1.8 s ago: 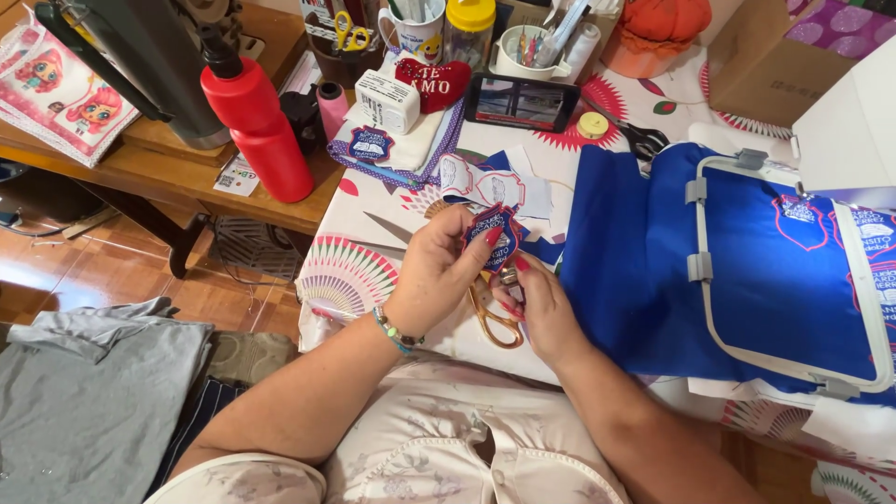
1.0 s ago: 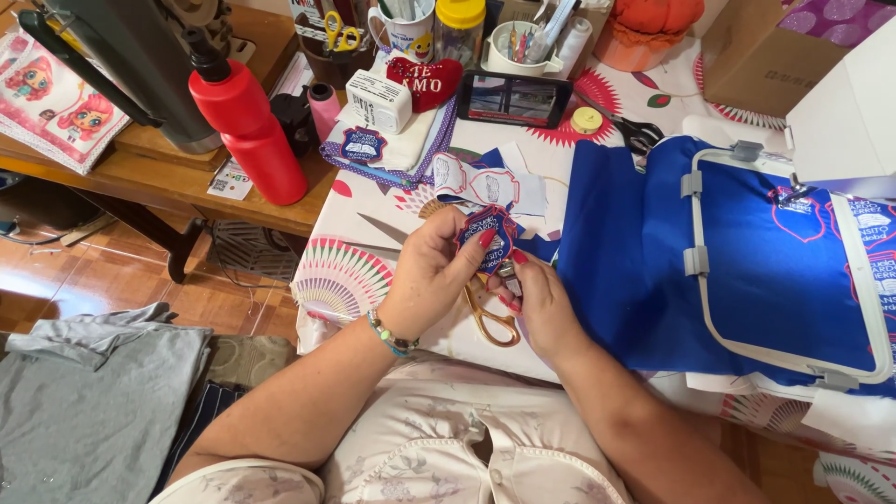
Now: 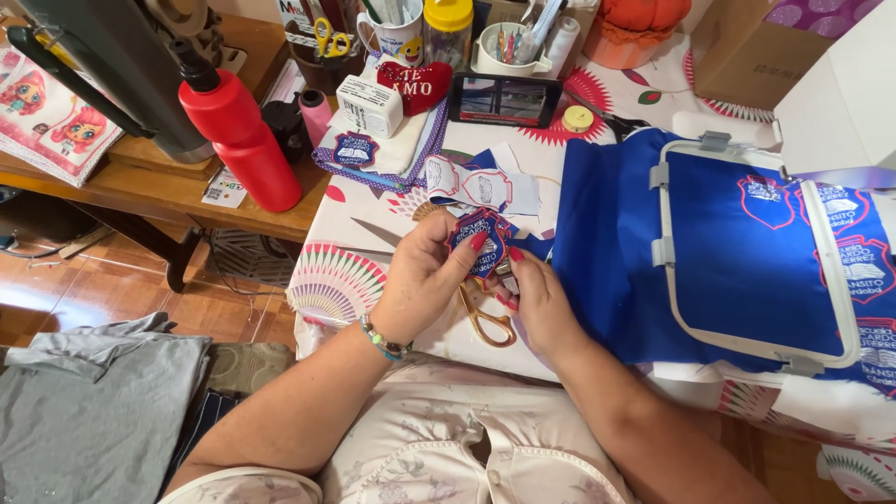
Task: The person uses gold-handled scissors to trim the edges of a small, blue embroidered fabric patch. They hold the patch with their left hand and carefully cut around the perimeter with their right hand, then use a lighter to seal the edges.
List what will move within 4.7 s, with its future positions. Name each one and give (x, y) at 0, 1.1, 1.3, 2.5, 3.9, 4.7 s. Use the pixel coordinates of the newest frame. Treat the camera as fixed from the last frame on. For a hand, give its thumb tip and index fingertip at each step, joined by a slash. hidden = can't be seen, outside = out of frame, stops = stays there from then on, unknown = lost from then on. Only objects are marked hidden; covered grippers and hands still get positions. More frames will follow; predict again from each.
purple lighter with metal top: (507, 277) (507, 285) (502, 286) (511, 275) (523, 266) (539, 261)
left hand: (485, 240)/(481, 248) (483, 239)/(501, 255) (469, 237)/(483, 257) (493, 255)/(507, 277) (489, 246)/(503, 267) (475, 251)/(478, 261)
right hand: (512, 250)/(486, 278) (506, 254)/(489, 285) (506, 265)/(482, 275) (518, 250)/(491, 277) (534, 236)/(501, 263) (497, 258)/(506, 269)

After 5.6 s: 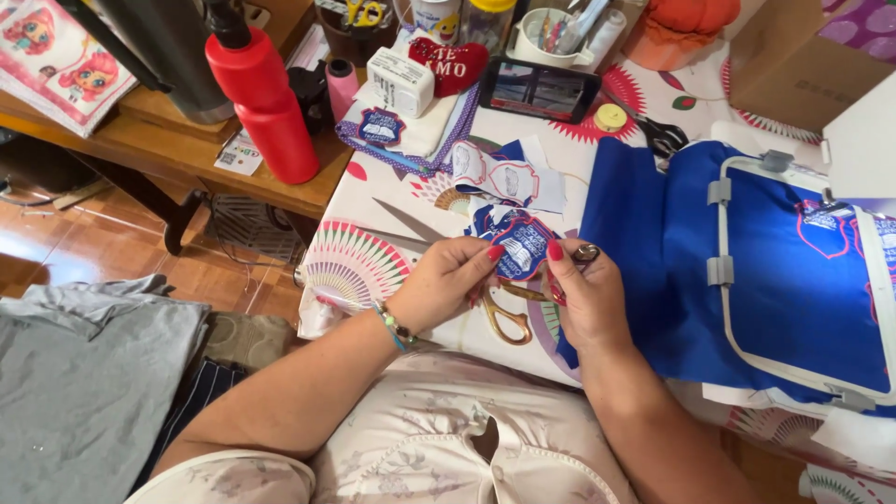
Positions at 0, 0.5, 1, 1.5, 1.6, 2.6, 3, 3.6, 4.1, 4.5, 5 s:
blue embroidered shield patch: (519, 248) (532, 257) (522, 263) (522, 260) (521, 260) (514, 275) (512, 302) (522, 303) (516, 296) (514, 282) (500, 258)
purple lighter with metal top: (582, 256) (598, 259) (586, 261) (588, 264) (589, 264) (569, 273) (557, 305) (567, 302) (571, 291) (570, 284) (549, 276)
left hand: (495, 250)/(498, 277) (514, 297)/(515, 289) (513, 292)/(503, 293) (512, 292)/(498, 299) (511, 292)/(497, 299) (517, 300)/(500, 311) (520, 322)/(521, 333) (524, 326)/(523, 329) (525, 320)/(504, 326) (523, 309)/(504, 326) (492, 272)/(503, 251)
right hand: (549, 242)/(546, 251) (564, 239)/(565, 243) (547, 246)/(550, 249) (547, 249)/(551, 260) (547, 249)/(550, 261) (527, 261)/(533, 260) (523, 297)/(527, 280) (534, 282)/(542, 288) (530, 281)/(534, 282) (522, 271)/(537, 285) (563, 244)/(527, 264)

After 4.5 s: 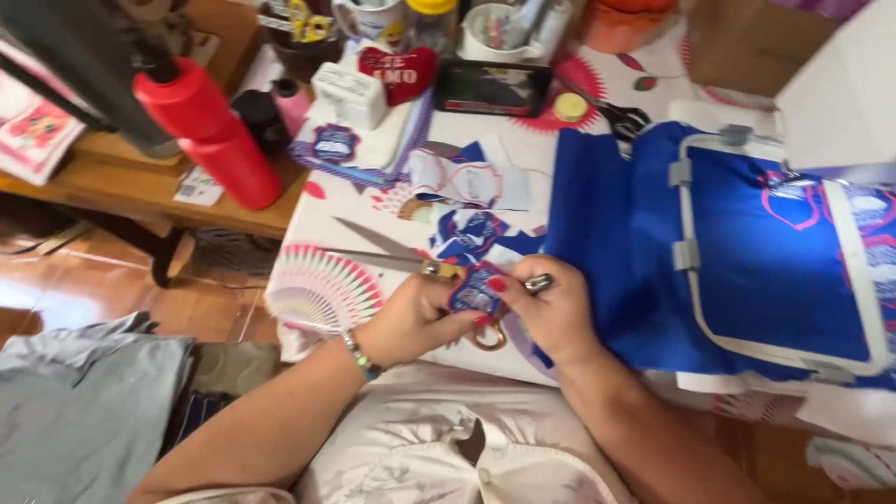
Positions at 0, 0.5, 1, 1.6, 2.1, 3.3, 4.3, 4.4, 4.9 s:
blue embroidered shield patch: (477, 288) (459, 267) (468, 262) (467, 257) (466, 261) (470, 258) stops
purple lighter with metal top: (538, 284) (514, 279) (486, 276) (485, 274) (482, 275) (467, 277) (474, 281) (478, 281) (486, 260)
left hand: (486, 317)/(469, 337) (453, 281)/(462, 259) (453, 283)/(465, 254) (448, 281)/(459, 254) (448, 284)/(458, 254) (439, 280)/(463, 244) stops
right hand: (487, 276)/(505, 288) (523, 245)/(492, 268) (481, 246)/(462, 260) (478, 255)/(475, 271) (478, 250)/(471, 277) (466, 257)/(456, 271) (474, 258)/(460, 264) (475, 257)/(460, 267) (486, 238)/(470, 254)

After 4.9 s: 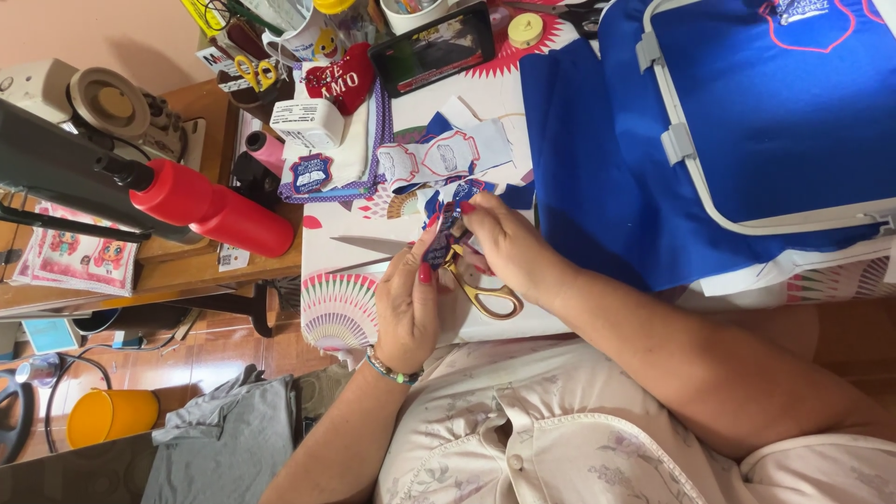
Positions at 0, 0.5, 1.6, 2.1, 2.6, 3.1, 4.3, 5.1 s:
blue embroidered shield patch: (441, 235) (425, 234) (439, 251) (472, 281) (480, 303) (487, 302) (454, 275) (451, 268)
purple lighter with metal top: (461, 232) (483, 211) (501, 191) stops
left hand: (420, 267)/(433, 222) (392, 253)/(420, 281) (440, 263)/(448, 279) (482, 291)/(462, 306) (495, 315)/(487, 329) (500, 321)/(492, 339) (475, 285)/(480, 323) (480, 281)/(481, 300)
right hand: (461, 210)/(455, 230) (456, 229)/(458, 222) (459, 255)/(453, 220) (450, 250)/(476, 263) (442, 270)/(485, 282) (448, 262)/(498, 279) (454, 270)/(470, 288) (460, 249)/(486, 272)

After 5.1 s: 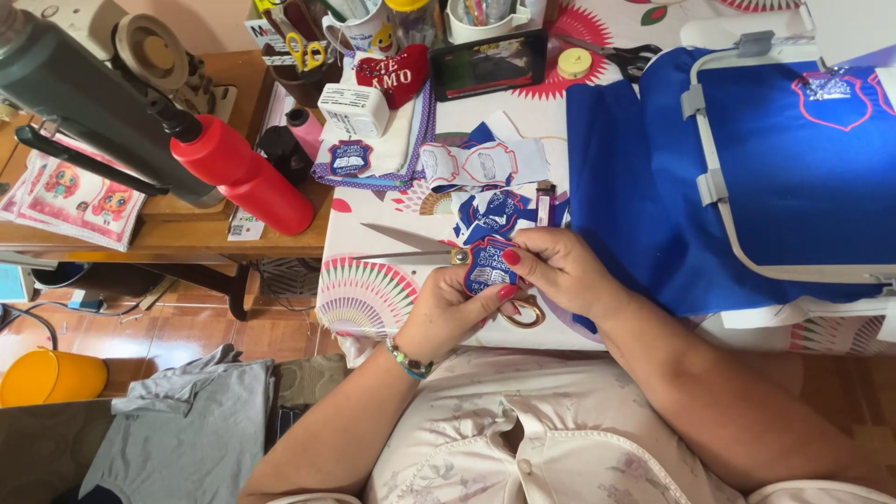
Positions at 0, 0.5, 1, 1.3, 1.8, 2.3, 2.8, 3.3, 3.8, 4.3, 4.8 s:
blue embroidered shield patch: (490, 267) (490, 272) (490, 276) (488, 266) (493, 259) (493, 263) (478, 247) (476, 244) (493, 256) (512, 278) (513, 282)
left hand: (518, 284)/(514, 303) (473, 250)/(475, 284) (474, 253)/(477, 293) (470, 246)/(477, 283) (486, 260)/(490, 294) (484, 269)/(480, 300) (468, 249)/(470, 288) (471, 245)/(474, 282) (482, 260)/(488, 287) (516, 296)/(505, 295) (516, 302)/(500, 316)
right hand: (502, 251)/(522, 278) (499, 271)/(507, 278) (489, 291)/(486, 280) (498, 291)/(498, 279) (497, 276)/(497, 270) (500, 259)/(507, 263) (529, 224)/(516, 233) (523, 230)/(520, 243) (501, 255)/(512, 269) (501, 256)/(508, 263) (503, 252)/(523, 278)

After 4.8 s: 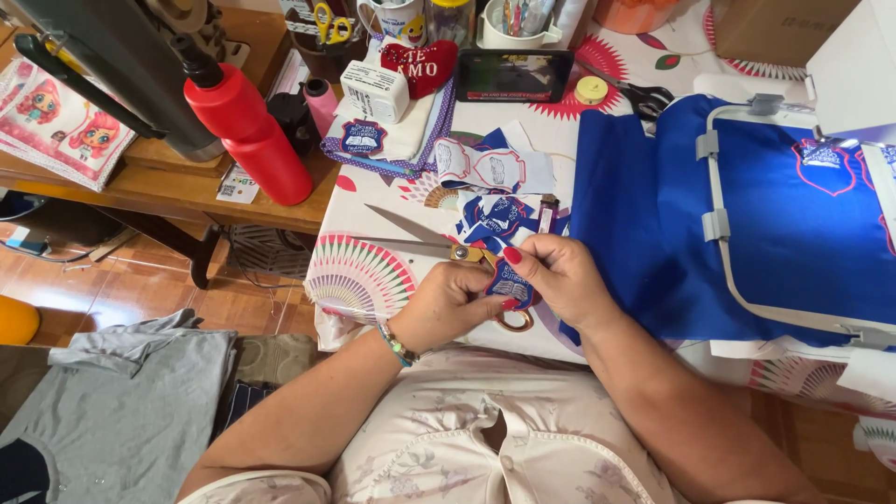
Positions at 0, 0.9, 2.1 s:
blue embroidered shield patch: (511, 284) (509, 283) (362, 130)
left hand: (511, 304)/(492, 316) (512, 310)/(489, 314) (347, 120)/(343, 133)
right hand: (506, 253)/(521, 282) (511, 243)/(545, 284) (511, 244)/(514, 274)

